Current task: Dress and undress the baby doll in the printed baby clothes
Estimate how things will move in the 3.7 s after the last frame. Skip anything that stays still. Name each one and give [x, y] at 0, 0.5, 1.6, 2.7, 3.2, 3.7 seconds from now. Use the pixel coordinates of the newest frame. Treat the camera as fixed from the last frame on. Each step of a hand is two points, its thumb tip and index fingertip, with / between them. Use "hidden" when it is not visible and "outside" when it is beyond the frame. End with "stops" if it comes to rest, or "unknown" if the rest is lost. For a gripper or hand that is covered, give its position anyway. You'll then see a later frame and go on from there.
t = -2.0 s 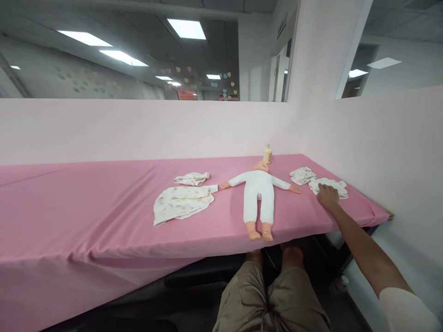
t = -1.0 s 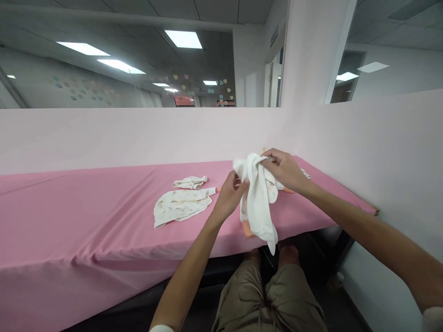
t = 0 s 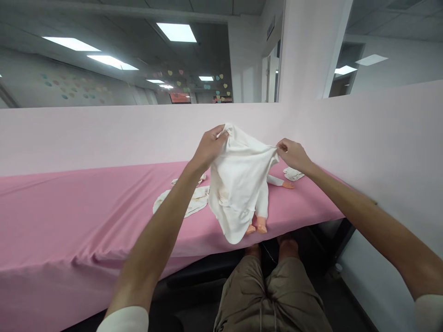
white printed baby shirt: [239, 177] [243, 189] [245, 196] [228, 201] [227, 174] [229, 176]
left hand: [231, 133]/[235, 132] [252, 160]/[251, 161] [221, 175]/[217, 180] [172, 182]/[167, 189] [198, 160]/[197, 164] [207, 169]/[207, 169]
right hand: [278, 152]/[275, 150] [255, 160]/[254, 163] [267, 184]/[273, 185] [274, 179]/[272, 182] [251, 152]/[253, 152] [251, 156]/[249, 154]

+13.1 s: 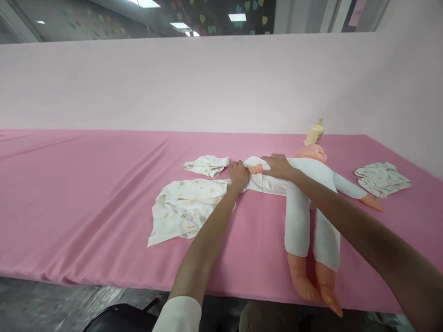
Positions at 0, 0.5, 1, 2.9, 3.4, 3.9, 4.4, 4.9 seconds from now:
white printed baby shirt: [269, 184] [270, 178] [273, 177] [280, 176] [287, 188] [349, 204] [353, 185] [351, 191]
baby doll with white body: [313, 189] [314, 190] [313, 190] [310, 190] [311, 187] [307, 183] [310, 183] [308, 186]
left hand: [247, 169]/[248, 167] [247, 154]/[244, 157] [278, 155]/[278, 157] unknown
right hand: [262, 171]/[260, 161] [263, 166]/[265, 162] [268, 160]/[268, 153] [298, 166]/[289, 162] [388, 211]/[383, 212] [359, 205]/[350, 209] [401, 189]/[386, 188] [408, 190]/[397, 185]

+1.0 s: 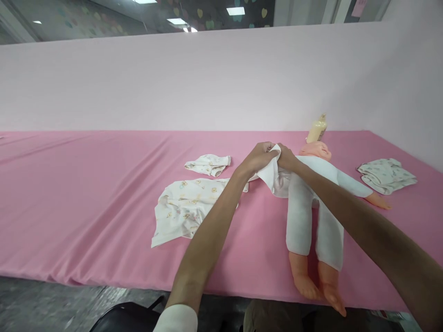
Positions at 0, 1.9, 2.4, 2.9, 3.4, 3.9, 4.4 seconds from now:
white printed baby shirt: [276, 175] [283, 174] [290, 186] [354, 201] [358, 182] [356, 188] [356, 187]
right hand: [270, 157]/[269, 151] [301, 164]/[291, 159] [393, 209]/[389, 209] [363, 203]/[354, 206] [407, 185]/[392, 185] [414, 187]/[403, 181] unknown

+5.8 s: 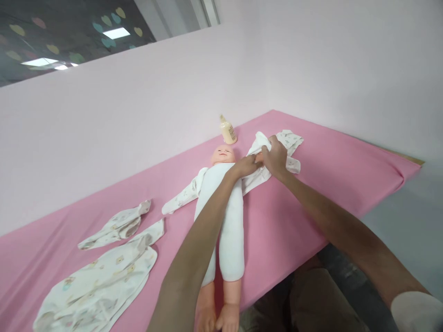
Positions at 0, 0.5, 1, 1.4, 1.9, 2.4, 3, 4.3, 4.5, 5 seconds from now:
white printed baby shirt: [255, 175] [254, 179] [251, 181] [244, 175] [243, 179] [238, 180] [214, 186] [229, 192] [229, 192] [227, 195]
baby doll with white body: [221, 196] [223, 195] [225, 195] [221, 198] [216, 205] stops
right hand: [267, 148]/[265, 147] [261, 155]/[258, 153] [253, 161]/[247, 159] [246, 172]/[251, 168] [252, 193]/[264, 191] [233, 179]/[238, 182] [217, 196]/[223, 203] [223, 169]/[223, 168] [224, 166]/[222, 168] [218, 164]/[217, 169]

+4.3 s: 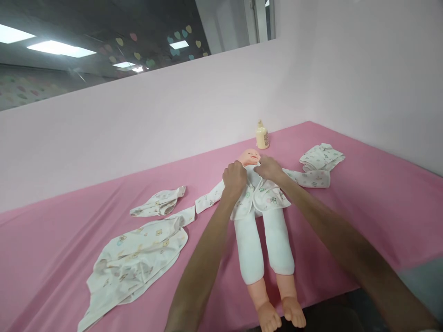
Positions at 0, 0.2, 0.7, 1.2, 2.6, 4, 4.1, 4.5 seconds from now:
left hand: [238, 170]/[240, 171] [240, 169]/[240, 170] [247, 169]/[247, 170] [247, 168]/[248, 170] [244, 172]/[243, 175] [244, 171]/[242, 174] [244, 171]/[244, 172] [244, 179]/[242, 176]
right hand: [259, 170]/[258, 169] [260, 168]/[258, 169] [256, 164]/[255, 169] [253, 164]/[252, 168] [250, 170]/[243, 175] [245, 173]/[245, 176] [245, 174]/[246, 175] [255, 177]/[251, 177]

